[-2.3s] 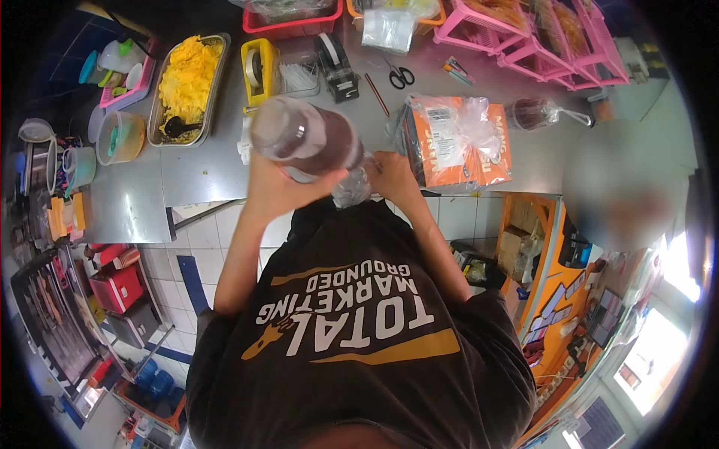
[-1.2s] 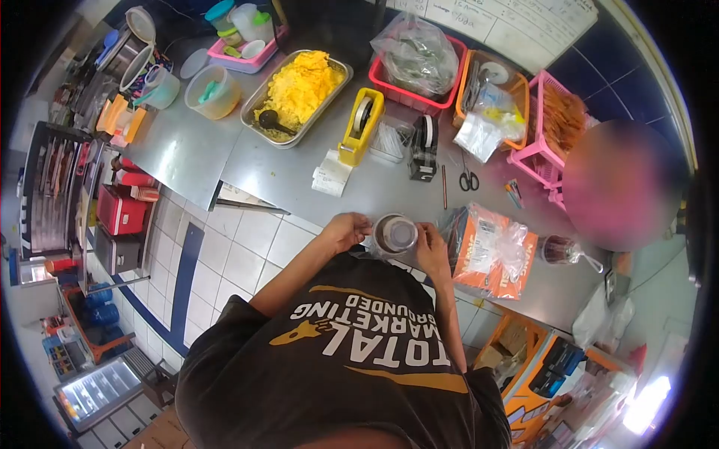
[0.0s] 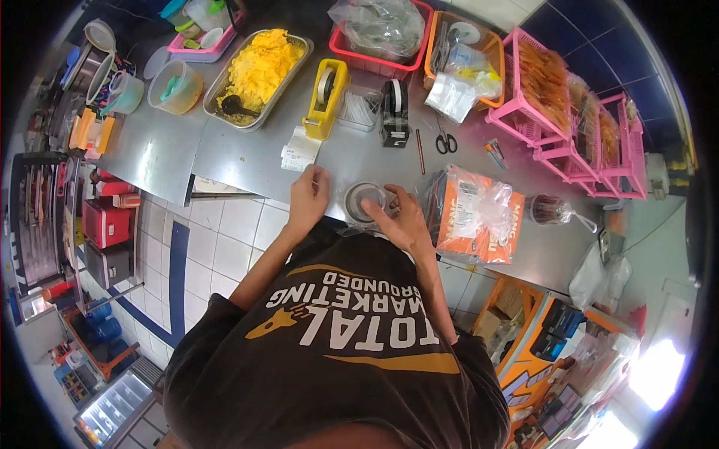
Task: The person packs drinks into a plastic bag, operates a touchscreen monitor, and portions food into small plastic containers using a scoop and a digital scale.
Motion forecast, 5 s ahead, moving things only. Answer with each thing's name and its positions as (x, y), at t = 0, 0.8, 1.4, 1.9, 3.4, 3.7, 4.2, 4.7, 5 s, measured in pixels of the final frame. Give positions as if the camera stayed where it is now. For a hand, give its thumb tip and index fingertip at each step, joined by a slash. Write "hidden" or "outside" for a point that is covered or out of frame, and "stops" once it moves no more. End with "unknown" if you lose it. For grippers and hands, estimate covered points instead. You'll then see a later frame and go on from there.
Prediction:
lidded cup of dark drink: (366, 203) (359, 261) (297, 296) (260, 315) (267, 349) (285, 308) (363, 204) hidden hidden
clear plastic cup bag: (364, 210) (357, 250) (296, 299) (260, 318) (269, 349) (289, 311) (370, 206) (399, 183) hidden
left hand: (328, 175)/(327, 182) (332, 250)/(329, 263) (284, 304)/(288, 308) (256, 338)/(261, 329) (278, 390)/(272, 377) (292, 366)/(295, 355) (358, 220)/(369, 192) (392, 188)/(391, 177) (394, 186)/(393, 176)
right hand: (364, 207)/(392, 190) (358, 292)/(383, 269) (298, 308)/(303, 303) (267, 321)/(266, 311) (293, 348)/(294, 347) (302, 317)/(307, 314) (373, 218)/(378, 208) (403, 190)/(406, 182) (403, 185)/(406, 177)

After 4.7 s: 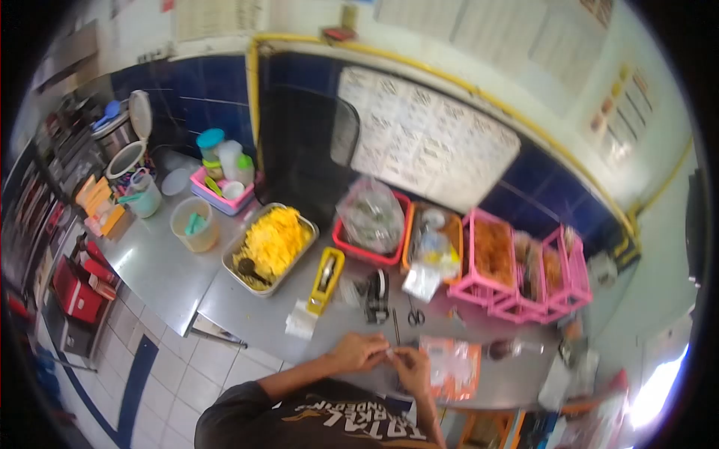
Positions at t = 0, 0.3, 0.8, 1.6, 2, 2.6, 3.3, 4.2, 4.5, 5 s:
lidded cup of dark drink: hidden hidden hidden hidden hidden (540, 365) (528, 357) (502, 368) (512, 363) (508, 363)
clear plastic cup bag: (389, 352) hidden hidden (391, 355) (527, 405) (543, 362) (529, 356) (502, 368) (513, 362) (510, 361)
left hand: (385, 356)/(384, 349) (386, 355)/(386, 348) (383, 359)/(383, 349) (380, 360)/(385, 355) (500, 408)/(511, 401) (539, 347)/(541, 344) (495, 346)/(506, 330) (485, 353)/(486, 350) (515, 361)/(514, 353) (504, 359)/(510, 349)
right hand: (391, 357)/(393, 351) (390, 353)/(392, 347) (385, 360)/(386, 354) (406, 355)/(401, 361) (546, 402)/(537, 405) (545, 356)/(548, 354) (535, 340)/(533, 346) (488, 367)/(495, 361) (510, 367)/(511, 359) (504, 363)/(507, 360)

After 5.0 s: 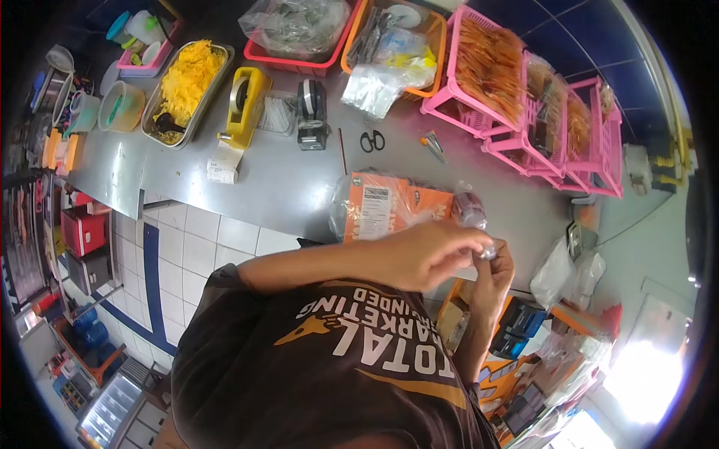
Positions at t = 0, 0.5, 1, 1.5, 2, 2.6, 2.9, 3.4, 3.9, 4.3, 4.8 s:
lidded cup of dark drink: (479, 253) (472, 251) (465, 253) (473, 262) (477, 267) (475, 274) (482, 264) (475, 266) (479, 269) (477, 272) (474, 273)
clear plastic cup bag: (485, 249) (474, 252) (472, 253) (476, 261) (480, 267) (480, 272) (485, 264) (478, 265) (482, 268) (479, 271) (476, 272)
dark drink cup in knotted bag: (469, 209) (461, 210) (463, 214) (480, 226) (481, 230) (488, 231) (490, 230) (486, 231) stops
plastic bag of orange food boxes: (393, 209) (397, 221) (398, 223) (407, 228) (395, 216) (396, 215) (397, 214) (396, 214) (397, 214) (397, 211) (393, 216)
thin white cable tie: hidden hidden (279, 104) (435, 198) (464, 245) (462, 245) (461, 245) (463, 235) (479, 259) (473, 260) hidden
left hand: (464, 253)/(482, 236) (282, 112)/(280, 109) (289, 105)/(287, 103) (438, 202)/(438, 203) (461, 247)/(462, 247) (446, 283)/(450, 283) (462, 245)/(462, 245) (464, 238)/(464, 235) (457, 255)/(465, 257) (457, 260)/(466, 257) (468, 267)/(471, 264)
right hand: (476, 249)/(481, 245) (464, 264)/(467, 251) (486, 246)/(483, 246) (494, 251)/(489, 252) (503, 246)/(490, 254) (487, 264)/(492, 247) (481, 268)/(494, 248) (481, 262)/(480, 253) (496, 260)/(494, 249) (488, 262)/(492, 253) (483, 262)/(488, 254)

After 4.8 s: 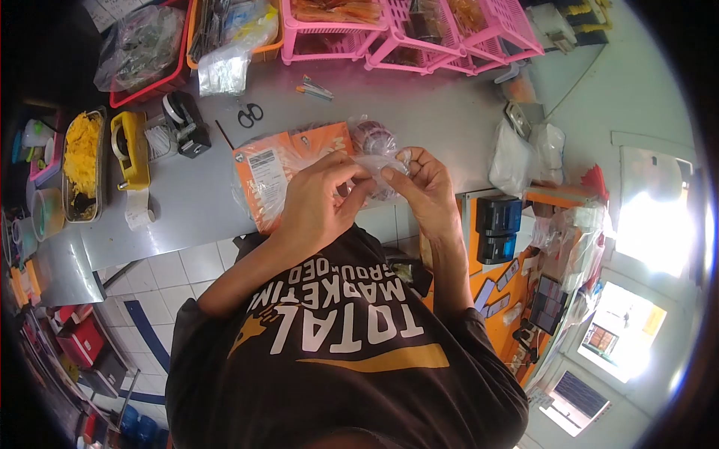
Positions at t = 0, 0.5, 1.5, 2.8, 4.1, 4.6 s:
lidded cup of dark drink: (380, 186) (388, 182) (405, 177) hidden hidden hidden
clear plastic cup bag: (382, 184) (390, 179) (405, 173) (406, 153) (412, 152) (401, 150)
dark drink cup in knotted bag: (373, 139) (371, 140) (390, 134) (419, 131) (422, 123) (415, 121)
plastic bag of orange food boxes: (290, 173) (289, 176) (311, 160) (361, 152) (368, 150) (353, 137)
left hand: (366, 183)/(367, 178) (380, 170)/(383, 178) (391, 167)/(392, 173) (387, 154)/(396, 156) (394, 148)/(401, 153) (375, 150)/(379, 154)
right hand: (387, 170)/(392, 159) (404, 168)/(397, 158) (422, 165)/(418, 158) (425, 165)/(432, 153) (433, 156)/(437, 146) (421, 159)/(427, 149)

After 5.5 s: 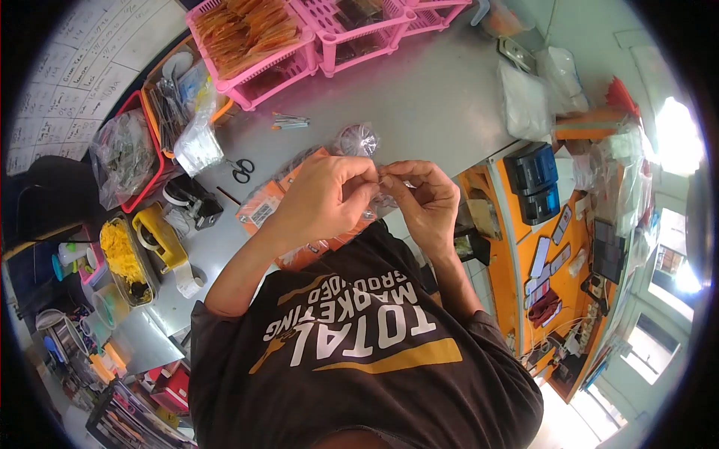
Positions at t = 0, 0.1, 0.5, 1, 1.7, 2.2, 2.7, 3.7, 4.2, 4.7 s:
lidded cup of dark drink: (380, 202) (380, 202) (380, 202) hidden hidden hidden hidden (495, 214) (512, 252) (489, 235)
clear plastic cup bag: (380, 200) (380, 199) (380, 200) hidden hidden hidden hidden (495, 212) (514, 250) (489, 233)
dark drink cup in knotted bag: (356, 141) (356, 141) (356, 142) (349, 146) (309, 167) (311, 175) (357, 161) (524, 183) (531, 223) (509, 203)
plastic bag of orange food boxes: (294, 209) (295, 209) (293, 211) (285, 208) (267, 227) (270, 231) (304, 220) (454, 264) (499, 286) (473, 268)
thin white cable tie: (379, 175) (379, 175) (378, 176) (380, 181) (377, 195) hidden hidden hidden hidden hidden
left hand: (373, 186)/(367, 190) (374, 187)/(366, 191) (370, 188)/(365, 193) (369, 194)/(369, 196) (359, 213)/(351, 207) (358, 212)/(349, 207) (331, 221)/(339, 198) (586, 232)/(538, 301) (583, 259)/(577, 259) (549, 245)/(541, 223)
right hand: (388, 179)/(392, 168) (388, 180)/(390, 168) (389, 182)/(389, 169) (390, 191)/(388, 180) (391, 184)/(419, 177) (368, 195)/(390, 200) (375, 210)/(372, 210) (579, 290)/(586, 291) (590, 265)/(603, 261) (584, 266)/(597, 261)

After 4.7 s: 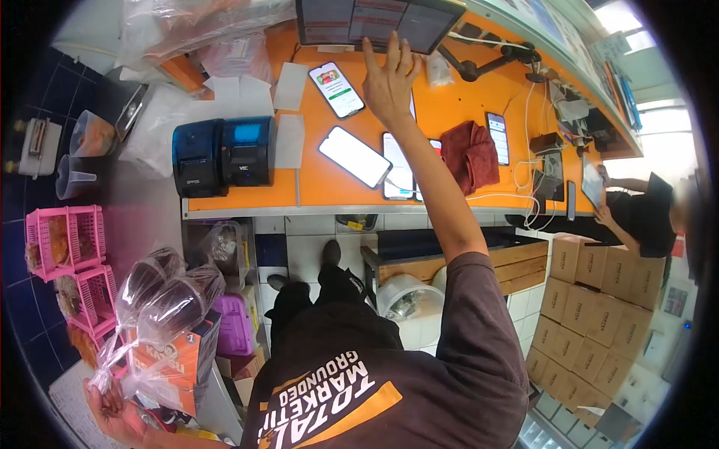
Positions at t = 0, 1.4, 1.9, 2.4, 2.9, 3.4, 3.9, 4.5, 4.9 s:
lidded cup of dark drink: (178, 306) (184, 310) (188, 310) (192, 304) (193, 300) (195, 297) (199, 299) stops
clear plastic cup bag: (166, 315) (173, 321) (177, 320) (180, 314) (181, 310) (183, 308) (187, 309) stops
dark drink cup in knotted bag: (146, 283) (154, 293) (156, 290) (160, 284) (161, 280) (162, 278) (166, 280) stops
plastic bag of orange food boxes: (172, 361) (187, 368) (188, 369) (189, 364) (191, 361) (192, 359) (198, 361) stops
left hand: (90, 385)/(89, 372) (102, 398)/(102, 386) (102, 398)/(100, 383) (103, 391)/(101, 377) (103, 386)/(102, 370) (103, 386)/(103, 371) (110, 387)/(112, 382) (112, 385)/(119, 397) (111, 386)/(117, 395)
right hand: (376, 71)/(367, 43) (379, 61)/(371, 28) (380, 67)/(373, 33) (394, 57)/(392, 22) (421, 49)/(441, 43) (428, 42)/(442, 40) (432, 40)/(444, 40) (429, 44)/(441, 41) (428, 49)/(441, 43)

